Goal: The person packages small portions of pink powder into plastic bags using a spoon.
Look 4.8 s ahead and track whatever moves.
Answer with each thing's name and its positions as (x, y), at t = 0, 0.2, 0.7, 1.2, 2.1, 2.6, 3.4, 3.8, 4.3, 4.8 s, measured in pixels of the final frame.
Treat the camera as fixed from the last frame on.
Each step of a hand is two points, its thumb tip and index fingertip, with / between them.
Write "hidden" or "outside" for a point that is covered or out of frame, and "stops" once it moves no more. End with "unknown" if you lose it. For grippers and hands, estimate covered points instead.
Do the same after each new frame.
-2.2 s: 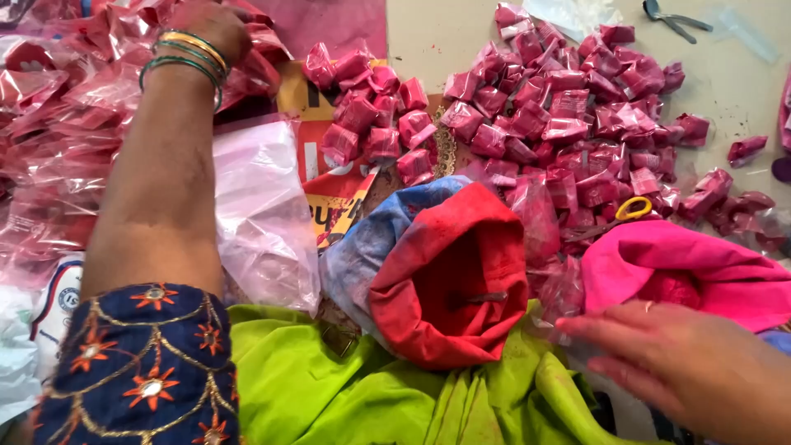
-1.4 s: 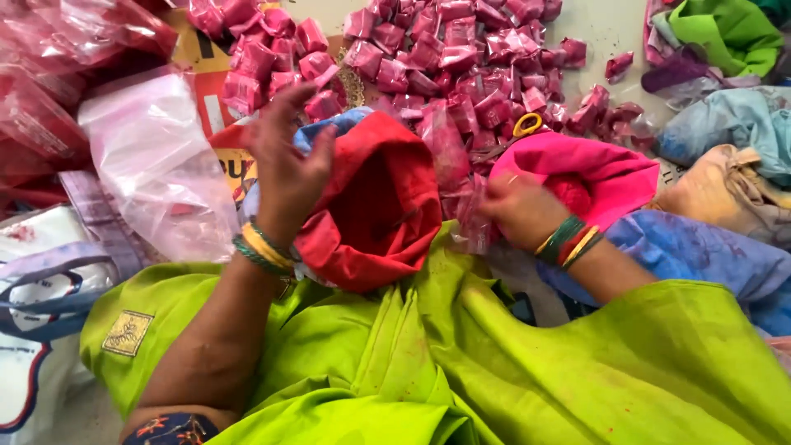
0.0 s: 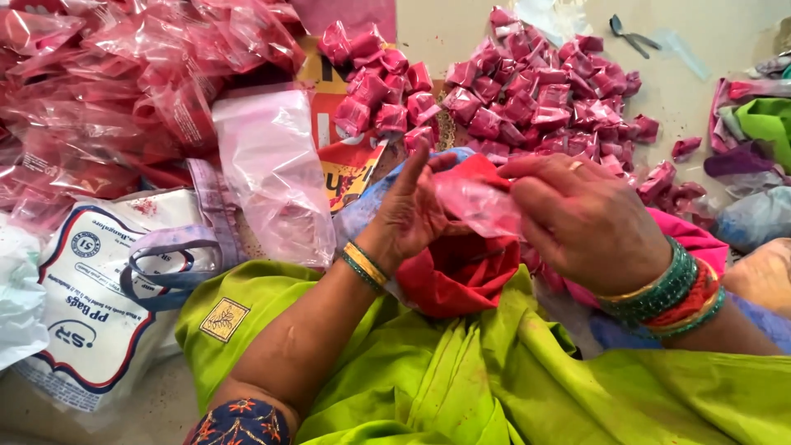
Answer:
small clear pink plastic bag: (477, 205) (465, 218) (464, 211) (473, 202) (427, 205) (390, 189) (386, 195) stops
small metal spoon: hidden hidden hidden hidden hidden hidden (465, 252) (486, 231) hidden hidden
left hand: (417, 144)/(459, 157) (438, 170)/(455, 175) (434, 167)/(441, 176) (410, 156)/(442, 148) (404, 160)/(402, 153) (365, 146)/(371, 145) (358, 149)/(373, 145) (358, 149)/(374, 148) (351, 150)/(365, 147) (360, 153)/(374, 151)
right hand: (517, 214)/(516, 197) (499, 221)/(491, 199) (490, 249)/(476, 212) (499, 254)/(478, 231) (508, 244)/(488, 223) (477, 256)/(488, 243) (502, 252)/(512, 255) (511, 232)/(515, 233) (478, 244)/(474, 240) (497, 214)/(507, 201)

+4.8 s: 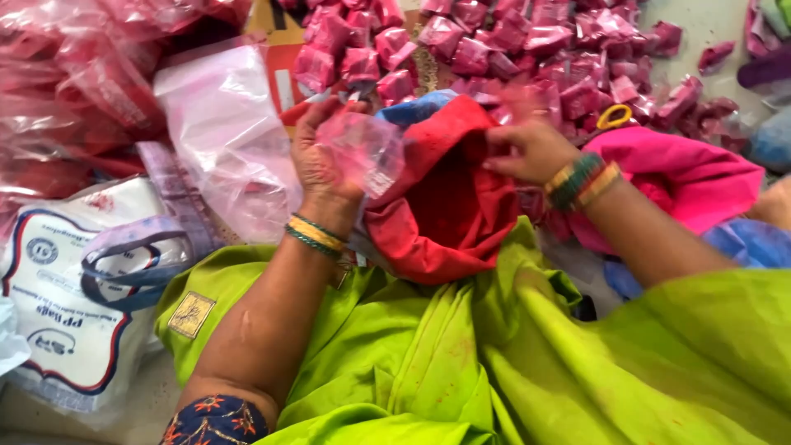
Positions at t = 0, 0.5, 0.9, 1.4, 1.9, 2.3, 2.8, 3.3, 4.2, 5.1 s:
small clear pink plastic bag: (362, 152) (356, 153) (358, 153) (367, 156) (371, 155) (381, 158) (376, 163) (375, 167) (380, 164) (378, 171)
small metal spoon: hidden hidden (490, 181) (481, 216) (497, 194) (448, 162) (490, 197) (479, 217) (467, 166) (484, 226)
red cloth sack of powder: (445, 194) (442, 228) (436, 209) stops
left hand: (318, 105)/(334, 101) (309, 99)/(327, 93) (309, 102)/(326, 96) (314, 108)/(332, 104) (315, 111)/(334, 108) (319, 116)/(340, 111) (318, 122)/(339, 116) (316, 124)/(340, 119) (326, 128)/(346, 121) (335, 121)/(344, 119)
right hand: (489, 159)/(499, 141) (493, 209)/(507, 200) (496, 194)/(508, 186) (499, 213)/(508, 220) (561, 188)/(576, 189) (499, 160)/(509, 164) (507, 205)/(510, 199) (501, 218)/(507, 224) (509, 171)/(516, 172) (490, 233)/(498, 232)

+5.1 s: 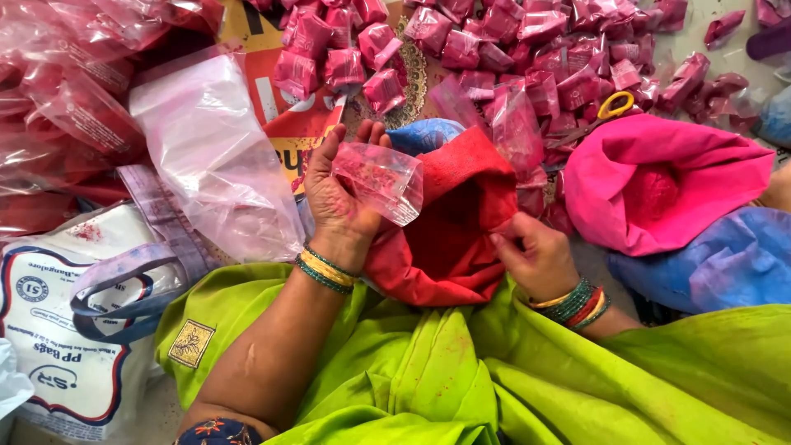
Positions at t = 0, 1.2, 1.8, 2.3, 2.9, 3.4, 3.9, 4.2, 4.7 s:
small clear pink plastic bag: (379, 180) (398, 179) (401, 178) (393, 177) (392, 177) (395, 176) (404, 169) (397, 160) (449, 190)
small metal spoon: (491, 231) (498, 193) (493, 159) (489, 203) (487, 234) (505, 195) (430, 204) hidden hidden
left hand: (332, 132)/(342, 128) (340, 142)/(358, 135) (344, 143)/(361, 133) (338, 144)/(359, 128) (333, 144)/(356, 129) (337, 146)/(357, 133) (344, 146)/(366, 133) (339, 141)/(366, 125) (394, 145)/(455, 141)
right hand: (497, 237)/(505, 236) (568, 180)/(585, 179) (538, 251)/(562, 249) (475, 241)/(474, 234) (538, 225)/(550, 226) (576, 187)/(592, 186) (478, 256)/(497, 263) (539, 254)/(544, 256) (491, 241)/(483, 197)

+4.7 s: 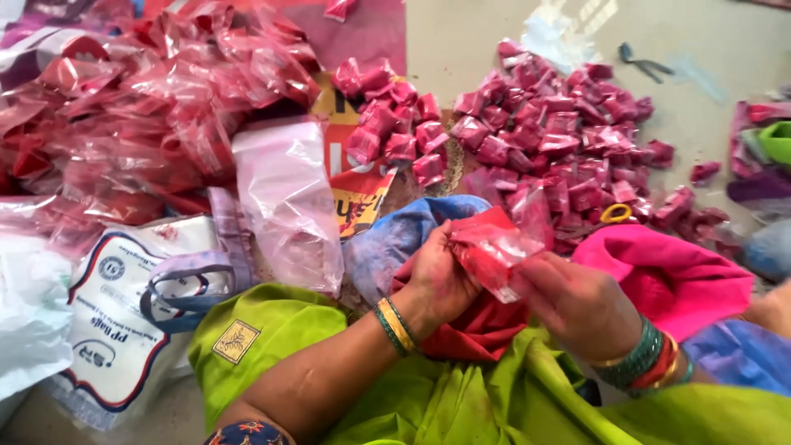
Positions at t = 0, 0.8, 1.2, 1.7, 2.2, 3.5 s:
small clear pink plastic bag: (492, 252) (628, 298) (606, 295) (581, 288) (589, 317) (578, 327)
left hand: (449, 216)/(498, 220) (578, 331)/(610, 279) (570, 337)/(604, 279) (564, 331)/(593, 273) (570, 350)/(600, 289) (555, 376)/(588, 306)
right hand: (524, 292)/(523, 254) (689, 314)/(659, 266) (675, 324)/(652, 281) (650, 299)/(648, 268) (646, 331)/(635, 311) (627, 384)/(624, 382)

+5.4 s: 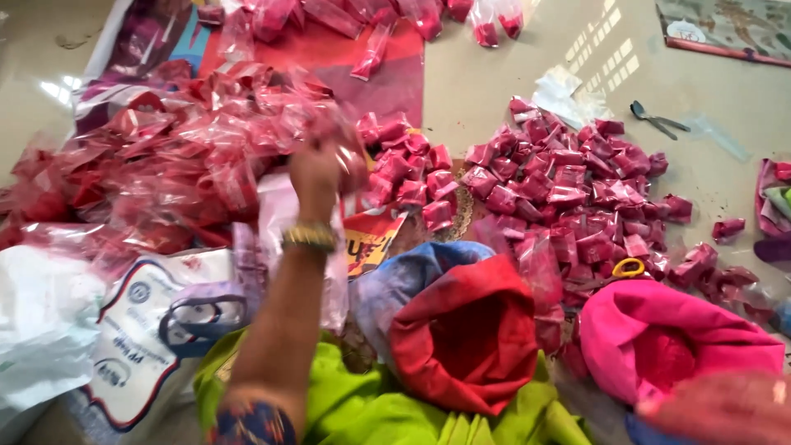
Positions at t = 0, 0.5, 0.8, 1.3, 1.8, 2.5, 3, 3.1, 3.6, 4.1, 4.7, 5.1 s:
small clear pink plastic bag: (339, 146) (324, 93) (333, 131) stops
small clear pink plastic bag: (491, 235) (491, 235) (491, 235) (491, 235) (491, 235) (543, 197) (495, 257) (494, 283) (512, 279) (517, 278) (509, 275) (502, 283)
left hand: (331, 131)/(332, 133) (306, 100)/(299, 95) (346, 122)/(318, 112) (391, 200)/(376, 175) (416, 211)/(405, 177) (439, 234)/(443, 204) (478, 314)/(502, 226) (477, 330)/(514, 242) (485, 313)/(516, 258) (491, 270)/(517, 266) (509, 322)/(506, 240) (497, 301)/(498, 253)

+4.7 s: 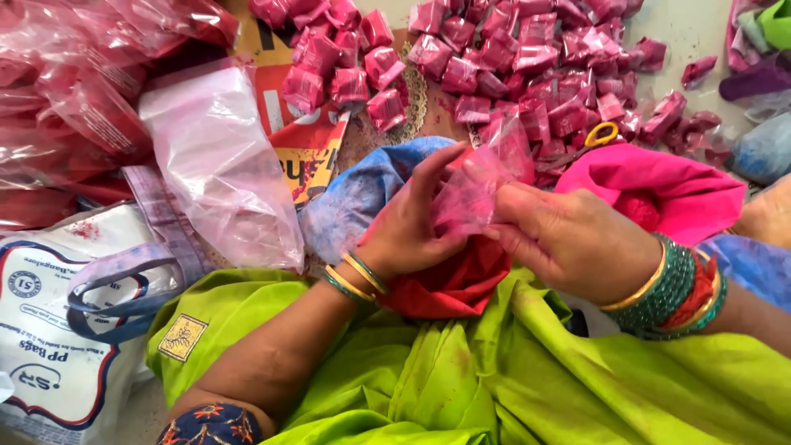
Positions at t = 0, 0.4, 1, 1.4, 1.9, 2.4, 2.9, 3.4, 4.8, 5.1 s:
small clear pink plastic bag: (470, 194) (461, 205) (418, 170) (416, 175) (430, 188) (434, 188) (443, 194) (439, 194) (435, 191) (438, 197)
small metal spoon: hidden hidden hidden hidden (470, 249) (560, 224) (551, 188) (502, 203) (555, 231) (555, 200)
left hand: (472, 242)/(461, 150) (457, 221)/(452, 166) (415, 195)/(410, 138) (410, 202)/(410, 147) (413, 210)/(425, 160) (415, 213)/(434, 165) (427, 220)/(448, 178) (419, 225)/(441, 177) (405, 220)/(433, 172) (408, 225)/(438, 178)
right hand: (492, 244)/(485, 212) (497, 255)/(465, 201) (427, 259)/(424, 244) (465, 234)/(467, 227) (492, 239)/(500, 237) (627, 210)/(633, 205) (616, 180)/(624, 183) (560, 269)/(529, 245) (621, 222)/(626, 219) (623, 189)/(631, 188)

